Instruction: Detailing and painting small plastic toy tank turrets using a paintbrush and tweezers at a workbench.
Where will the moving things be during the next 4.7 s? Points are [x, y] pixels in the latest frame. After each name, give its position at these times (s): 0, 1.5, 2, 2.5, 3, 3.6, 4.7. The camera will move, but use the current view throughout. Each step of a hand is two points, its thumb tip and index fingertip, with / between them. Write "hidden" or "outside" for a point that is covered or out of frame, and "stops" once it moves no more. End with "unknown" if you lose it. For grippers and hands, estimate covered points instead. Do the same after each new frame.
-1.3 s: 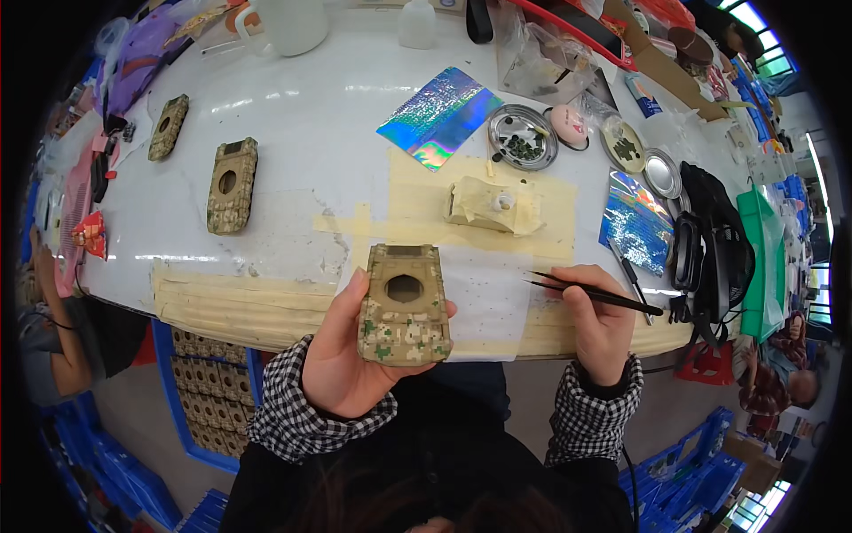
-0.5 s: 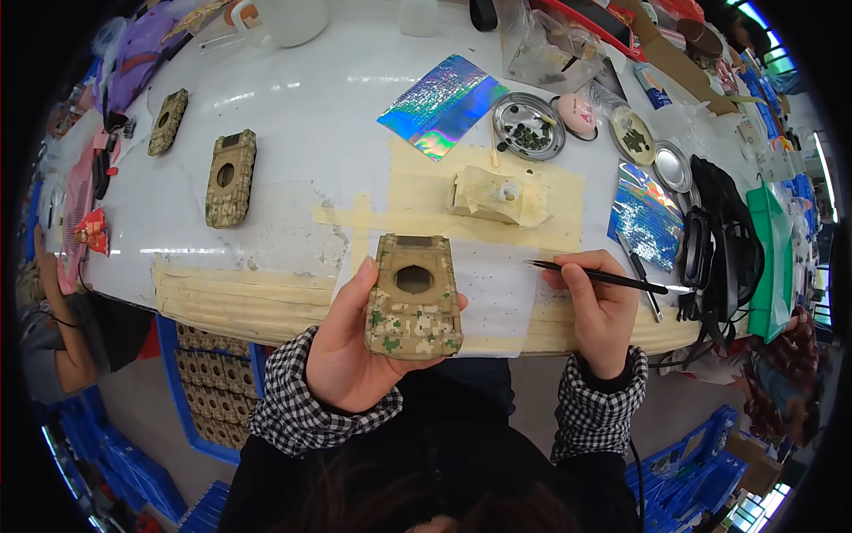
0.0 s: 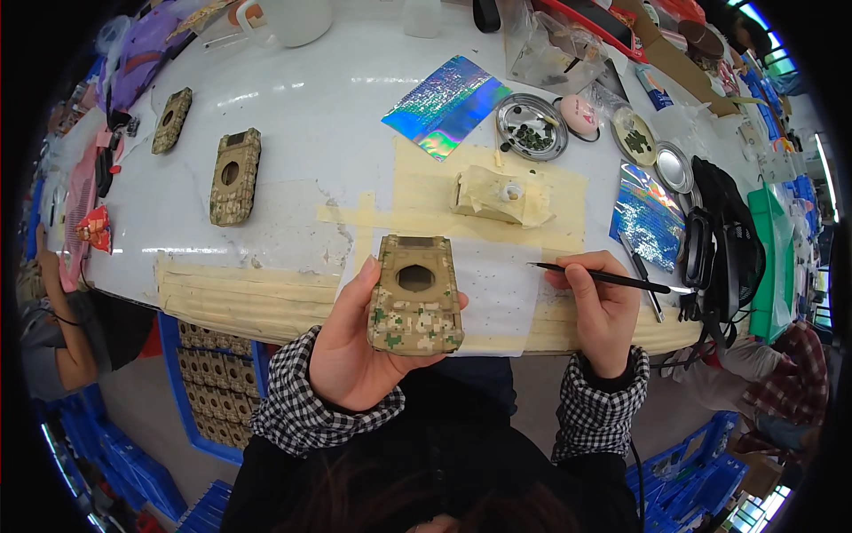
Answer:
camouflage toy tank hull: [415, 294] hidden [432, 294] stops
black tweezers: [602, 277] [565, 376] [562, 377] [564, 370] [562, 366] [559, 361] [556, 359]
right hand: [570, 268]/[563, 265] [493, 357]/[501, 332] stops

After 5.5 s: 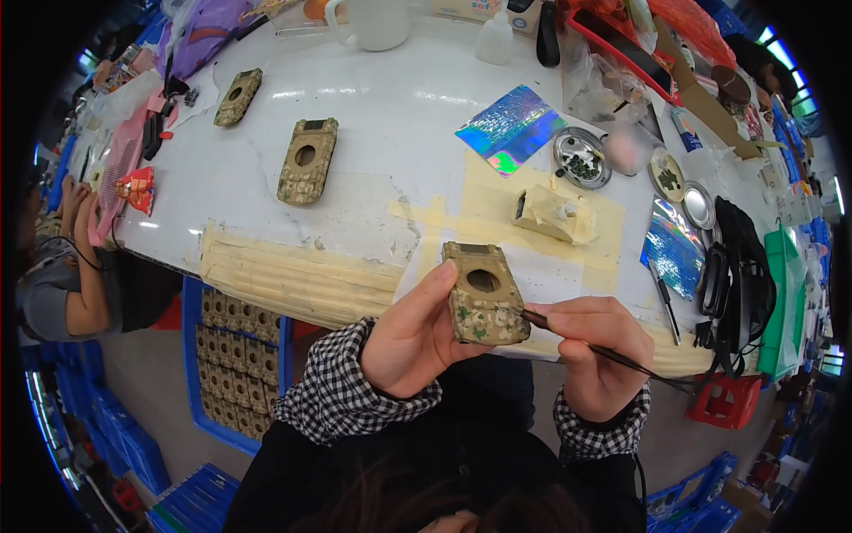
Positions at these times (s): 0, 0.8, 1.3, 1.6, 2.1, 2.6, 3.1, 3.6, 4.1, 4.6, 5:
camouflage toy tank hull: [485, 293] [485, 293] [485, 293] [485, 293] [485, 292] [485, 292] [483, 292] [479, 267] [481, 261] [480, 276] [480, 283]
black tweezers: [602, 350] [603, 344] [602, 344] [604, 342] [603, 342] [611, 338] [620, 334] [616, 258] [601, 241] [609, 272] [599, 274]
small needle glue applicator: [579, 213] [579, 213] [579, 213] [579, 213] [579, 213] [579, 213] [579, 213] [583, 211] [574, 206] [558, 260] [550, 272]

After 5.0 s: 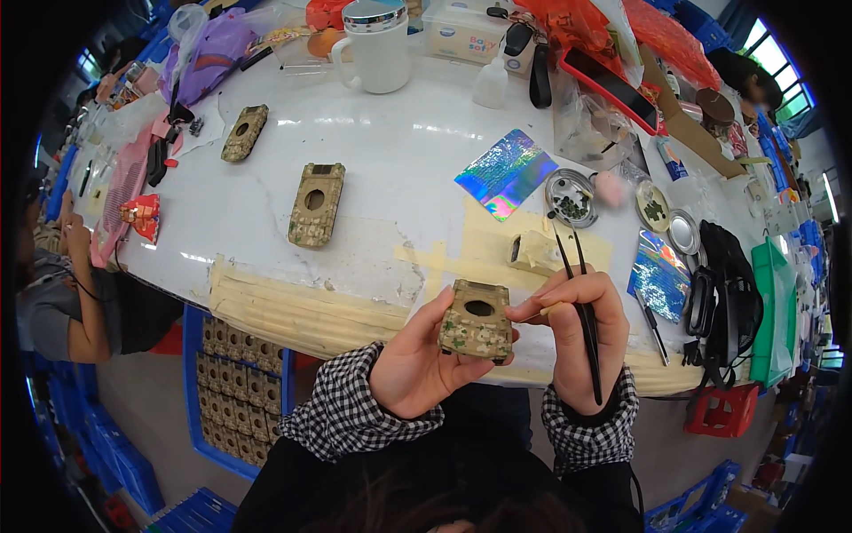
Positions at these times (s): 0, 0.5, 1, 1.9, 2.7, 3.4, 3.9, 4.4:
camouflage toy tank hull: [478, 320] [475, 318] [418, 289] [416, 279] stops
black tweezers: [584, 312] [589, 307] [600, 286] [550, 315] stops
small needle glue applicator: [541, 313] [546, 306] [571, 251] [563, 257] stops
left hand: [437, 285]/[499, 301] [435, 286]/[496, 298] [372, 262]/[440, 255] [358, 253]/[423, 241] [358, 255]/[421, 242] [356, 255]/[418, 242] [363, 257]/[422, 242] [354, 255]/[420, 242]
right hand: [559, 306]/[547, 298] [564, 296]/[555, 292] [579, 256]/[590, 245] [522, 309]/[514, 298] stops

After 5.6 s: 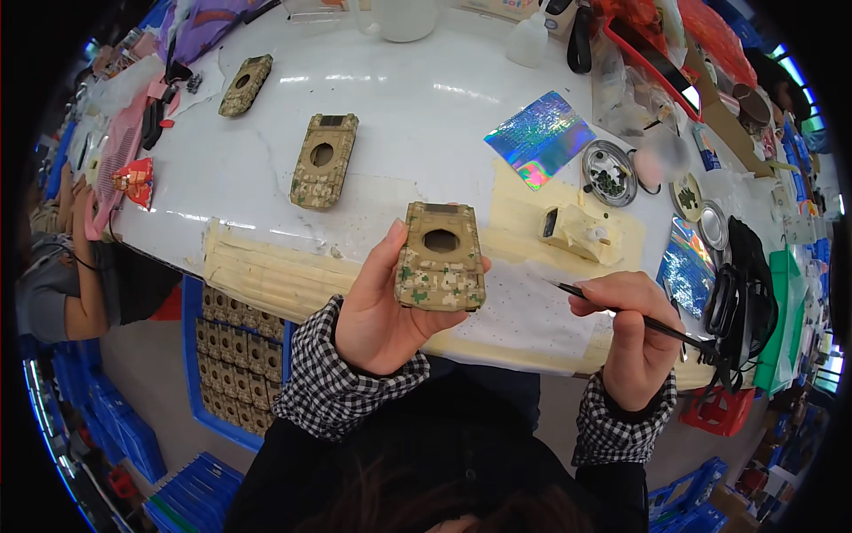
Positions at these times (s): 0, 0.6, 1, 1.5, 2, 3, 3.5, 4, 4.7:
camouflage toy tank hull: [441, 256] [478, 318] [479, 329] [480, 323] [480, 318] [250, 180] [276, 161] stops
camouflage toy tank hull: [245, 85] [245, 85] [245, 85] [245, 85] [245, 85] [245, 85] [245, 85] [247, 82] [355, 282]
black tweezers: [632, 316] [630, 345] [628, 360] [623, 356] [621, 345] [705, 317] [699, 313] [694, 311] [665, 327]
left hand: [383, 221]/[460, 217] [433, 270]/[514, 294] [435, 277]/[517, 304] [436, 274]/[515, 300] [438, 271]/[514, 296] [223, 169]/[239, 153] [258, 151]/[258, 152] [255, 76]/[216, 63] [384, 376]/[370, 210]
right hand: [620, 314]/[590, 289] [595, 355]/[557, 340] [585, 369]/[552, 355] [578, 364]/[549, 348] [576, 357]/[549, 338] [709, 310]/[695, 276] [706, 303]/[688, 281] [696, 293]/[681, 282] [654, 293]/[657, 287]

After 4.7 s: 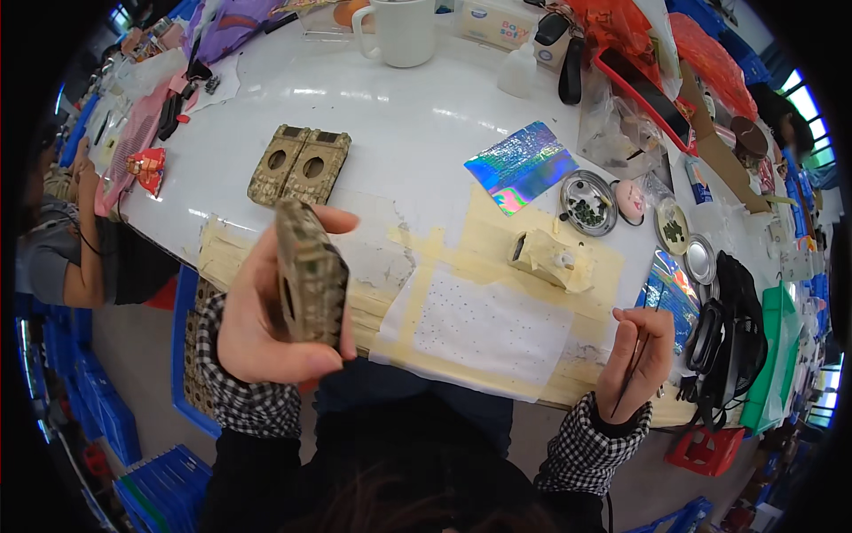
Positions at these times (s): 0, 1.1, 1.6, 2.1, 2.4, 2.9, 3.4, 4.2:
camouflage toy tank hull: [310, 276] [463, 309] [481, 325] [480, 324] [476, 323] [458, 316] [428, 310] [404, 299]
black tweezers: [635, 357] [601, 305] [599, 365] [577, 361] [573, 360] [619, 302] [619, 357] [583, 379]
small needle glue applicator: [571, 266] [573, 263] [548, 349] [526, 354] [522, 351] [591, 258] [577, 264] [577, 264]
left hand: [326, 363]/[340, 220] [411, 277]/[481, 279] [436, 293]/[495, 294] [439, 294]/[497, 296] [435, 294]/[495, 295] [409, 284]/[475, 284] [369, 277]/[446, 273] [346, 268]/[418, 250]
right hand: [625, 321]/[628, 316] [581, 271]/[592, 260] [545, 348]/[565, 331] [523, 351]/[539, 339] [520, 347]/[535, 338] [602, 259]/[613, 258] [596, 342]/[634, 300] [549, 368]/[544, 362]

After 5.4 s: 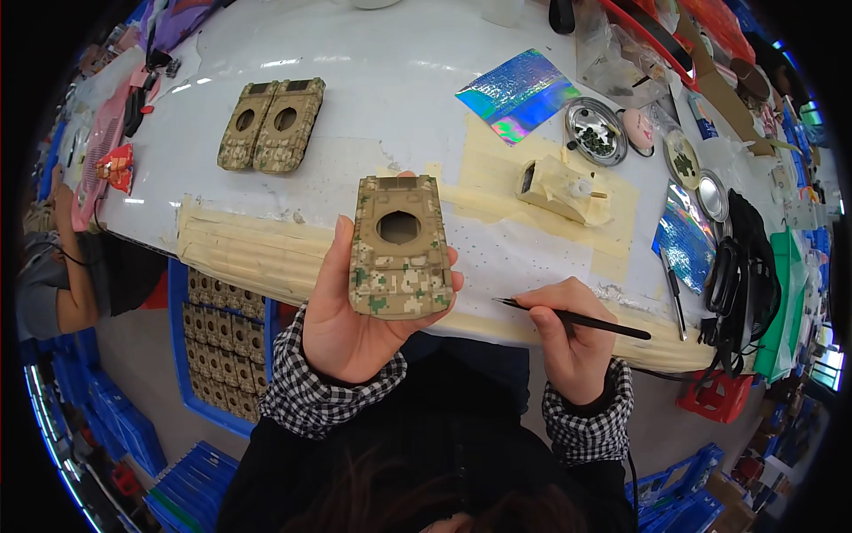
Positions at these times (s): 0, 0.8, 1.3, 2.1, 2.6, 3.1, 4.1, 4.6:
black tweezers: [575, 318] [576, 319] [577, 319] [577, 318] [578, 321] [553, 304] stops
left hand: [332, 220]/[411, 189] [331, 220]/[421, 205] [334, 219]/[424, 207] [337, 219]/[422, 197] [335, 219]/[424, 204] [335, 217]/[411, 189] [334, 216]/[414, 194] [330, 218]/[413, 198]

